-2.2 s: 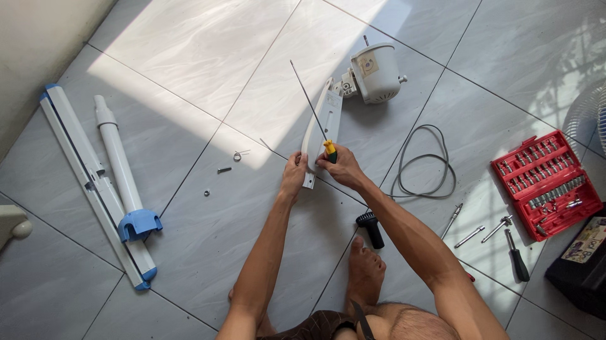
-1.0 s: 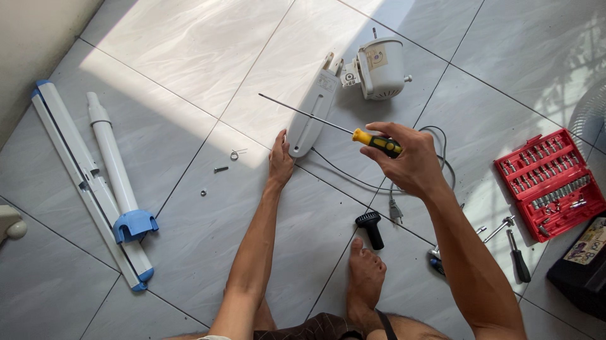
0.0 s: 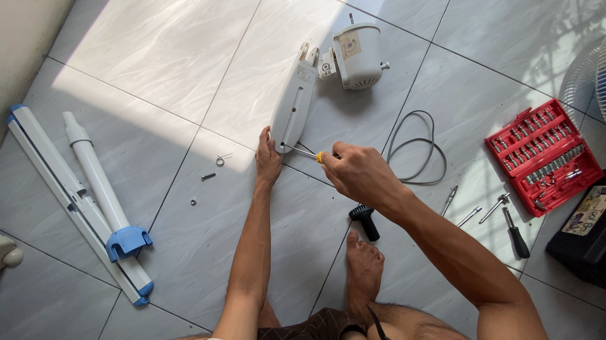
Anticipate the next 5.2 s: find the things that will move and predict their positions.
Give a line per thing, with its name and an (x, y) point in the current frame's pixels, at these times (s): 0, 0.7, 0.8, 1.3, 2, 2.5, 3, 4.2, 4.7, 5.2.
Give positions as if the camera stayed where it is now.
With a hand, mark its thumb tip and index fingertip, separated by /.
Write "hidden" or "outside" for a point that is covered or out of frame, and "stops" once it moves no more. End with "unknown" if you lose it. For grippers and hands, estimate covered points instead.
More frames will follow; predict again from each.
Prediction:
yellow and black screwdriver: (320, 158) (317, 161) (316, 163) (316, 160) (311, 158) (308, 162) (310, 154) (300, 156) (311, 146) (306, 147)
left hand: (271, 136)/(267, 123) (271, 139)/(268, 127) (270, 136)/(267, 122) (270, 137)/(268, 124) (265, 140)/(265, 128) (262, 138)/(264, 127) (263, 140)/(264, 128) (267, 140)/(265, 127) (282, 130)/(269, 119) (293, 133)/(290, 123)
right hand: (323, 168)/(328, 160) (319, 171)/(326, 163) (319, 172)/(326, 164) (320, 170)/(334, 169) (308, 170)/(318, 158) (315, 183)/(318, 166) (329, 174)/(318, 165) (317, 172)/(312, 165) (327, 154)/(317, 140) (322, 153)/(321, 145)

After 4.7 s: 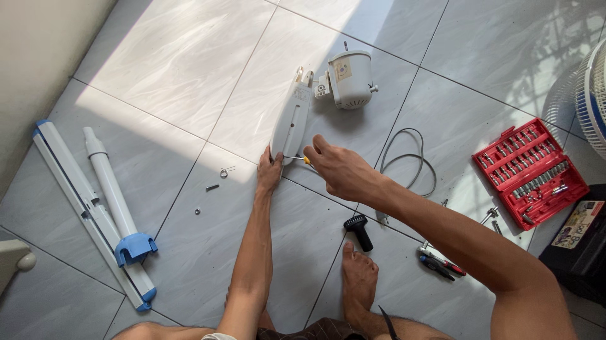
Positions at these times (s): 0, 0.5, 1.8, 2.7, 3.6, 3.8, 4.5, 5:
yellow and black screwdriver: (306, 160) (302, 160) (303, 166) (320, 176) (325, 172) (326, 168) (324, 177) (329, 177)
white fan neck housing with attached motor: (292, 121) (299, 125) stops
left hand: (282, 147)/(271, 137) (293, 149)/(290, 139) (293, 154)/(293, 144) (295, 155)/(286, 142) (297, 157)/(292, 144) stops
right hand: (321, 166)/(311, 154) (317, 167)/(316, 159) (309, 167)/(320, 168) (337, 188)/(328, 179) (339, 181)/(328, 166) (335, 174)/(349, 174) (340, 186)/(328, 171) (348, 187)/(340, 174)

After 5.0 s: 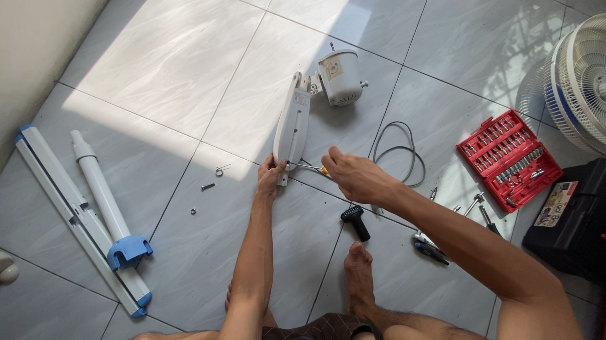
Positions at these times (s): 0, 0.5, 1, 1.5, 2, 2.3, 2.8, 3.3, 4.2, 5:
yellow and black screwdriver: (323, 170) (325, 164) (315, 172) (314, 175) (318, 165) (319, 178) (329, 175) (315, 176) (311, 172) (355, 135)
left hand: (289, 155)/(283, 145) (288, 155)/(280, 143) (287, 154)/(280, 142) (289, 154)/(283, 141) (287, 152)/(282, 143) (290, 157)/(281, 143) (292, 161)/(280, 145) (286, 156)/(277, 143) (287, 155)/(278, 143) (281, 141)/(256, 140)
right hand: (342, 179)/(334, 167) (332, 165)/(341, 158) (327, 178)/(335, 178) (331, 192)/(326, 179) (335, 179)/(325, 167) (335, 187)/(325, 174) (337, 178)/(338, 175) (328, 184)/(324, 173) (322, 177)/(321, 168) (365, 143)/(370, 133)

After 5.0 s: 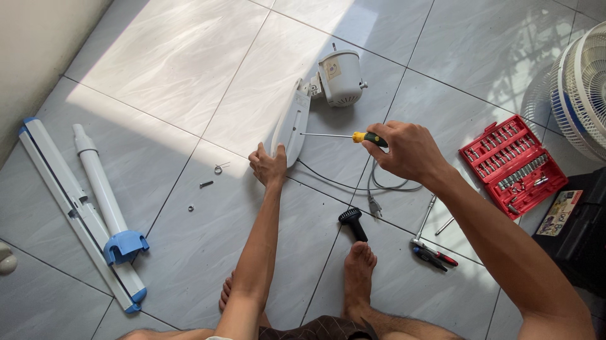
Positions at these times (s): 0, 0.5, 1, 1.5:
yellow and black screwdriver: (356, 137) (352, 141) (319, 152) (309, 156)
white fan neck housing with attached motor: (292, 128) (293, 131) (289, 136) (287, 141)
left hand: (282, 141)/(257, 140) (289, 137)/(277, 120) (284, 143)/(275, 124) (281, 146)/(275, 128)
right hand: (366, 145)/(372, 135) (359, 150)/(363, 140) (332, 159)/(326, 146) (323, 165)/(315, 152)

